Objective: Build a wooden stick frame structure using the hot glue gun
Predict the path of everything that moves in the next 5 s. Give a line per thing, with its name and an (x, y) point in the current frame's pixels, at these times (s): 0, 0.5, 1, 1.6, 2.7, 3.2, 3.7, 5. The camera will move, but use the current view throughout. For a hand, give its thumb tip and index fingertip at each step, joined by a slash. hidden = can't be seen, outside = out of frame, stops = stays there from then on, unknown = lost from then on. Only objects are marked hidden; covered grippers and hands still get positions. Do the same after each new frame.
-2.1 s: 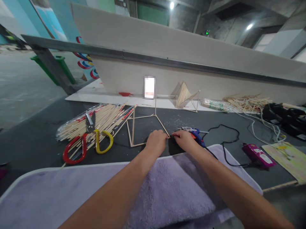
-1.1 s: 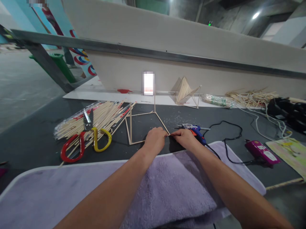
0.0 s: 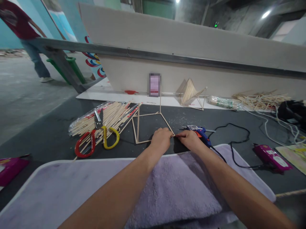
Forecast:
left hand: (169, 138)/(173, 138) (168, 137)/(172, 139) (168, 137)/(172, 139) (174, 140)/(175, 137) (130, 118)/(132, 118) (133, 116)/(133, 118) (133, 116)/(133, 118) (124, 121)/(125, 120)
right hand: (181, 138)/(173, 137) (181, 138)/(174, 136) (180, 138)/(173, 136) (178, 138)/(174, 137) (174, 138)/(174, 137) (175, 136)/(174, 136) stops

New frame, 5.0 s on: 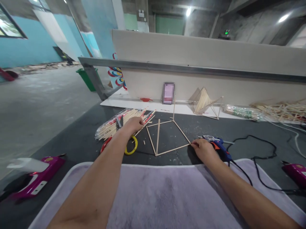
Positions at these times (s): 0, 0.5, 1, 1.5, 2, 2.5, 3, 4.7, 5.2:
left hand: (142, 127)/(143, 126) (148, 124)/(147, 124) (148, 124)/(148, 124) (147, 124)/(149, 123) (148, 124)/(148, 124) (150, 126)/(149, 125) (147, 123)/(147, 124) unknown
right hand: (193, 144)/(192, 146) (221, 135)/(218, 133) (195, 146)/(191, 143) (168, 138)/(162, 135) (153, 141)/(150, 139) (153, 146)/(150, 139) (153, 146)/(150, 140) (153, 146)/(151, 133) (155, 145)/(151, 133)

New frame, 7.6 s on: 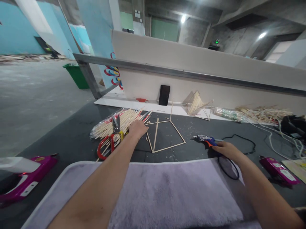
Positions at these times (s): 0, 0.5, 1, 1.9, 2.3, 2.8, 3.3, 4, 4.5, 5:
blue hot glue gun: (209, 142) (181, 120) (160, 122) (159, 123) (158, 123) (157, 123) (157, 123) (158, 123) (165, 120) (212, 131)
right hand: (212, 147)/(214, 150) (181, 126)/(180, 125) (158, 129)/(157, 126) (158, 128)/(158, 126) (156, 129)/(157, 127) (156, 129)/(157, 127) (156, 129)/(157, 126) (157, 128)/(157, 125) (164, 124)/(163, 124) (213, 129)/(209, 133)

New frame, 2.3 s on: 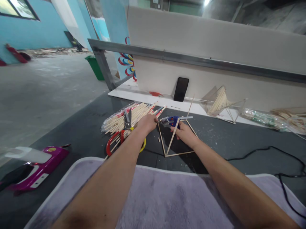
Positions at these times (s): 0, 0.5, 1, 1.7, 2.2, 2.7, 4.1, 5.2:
blue hot glue gun: (174, 122) (173, 122) (173, 122) (174, 121) (185, 120) (245, 140) (247, 145) (247, 145)
left hand: (156, 124)/(158, 122) (157, 124)/(158, 122) (157, 124)/(158, 122) (157, 124)/(159, 121) (156, 124)/(159, 121) (155, 123)/(156, 122) (160, 127)/(157, 128) (160, 127)/(158, 127)
right hand: (171, 128)/(172, 125) (171, 128)/(172, 126) (171, 128)/(172, 125) (172, 127)/(172, 123) (182, 124)/(180, 124) (247, 138)/(241, 142) (168, 121)/(167, 121) (168, 121)/(166, 121)

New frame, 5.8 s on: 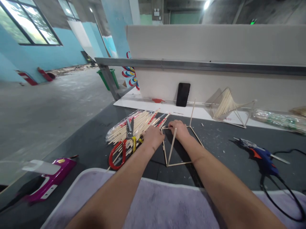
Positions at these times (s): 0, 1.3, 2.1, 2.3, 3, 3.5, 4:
left hand: (162, 135)/(161, 135) (162, 135)/(161, 135) (165, 135)/(161, 135) (164, 135)/(160, 133) (164, 135)/(162, 129) stops

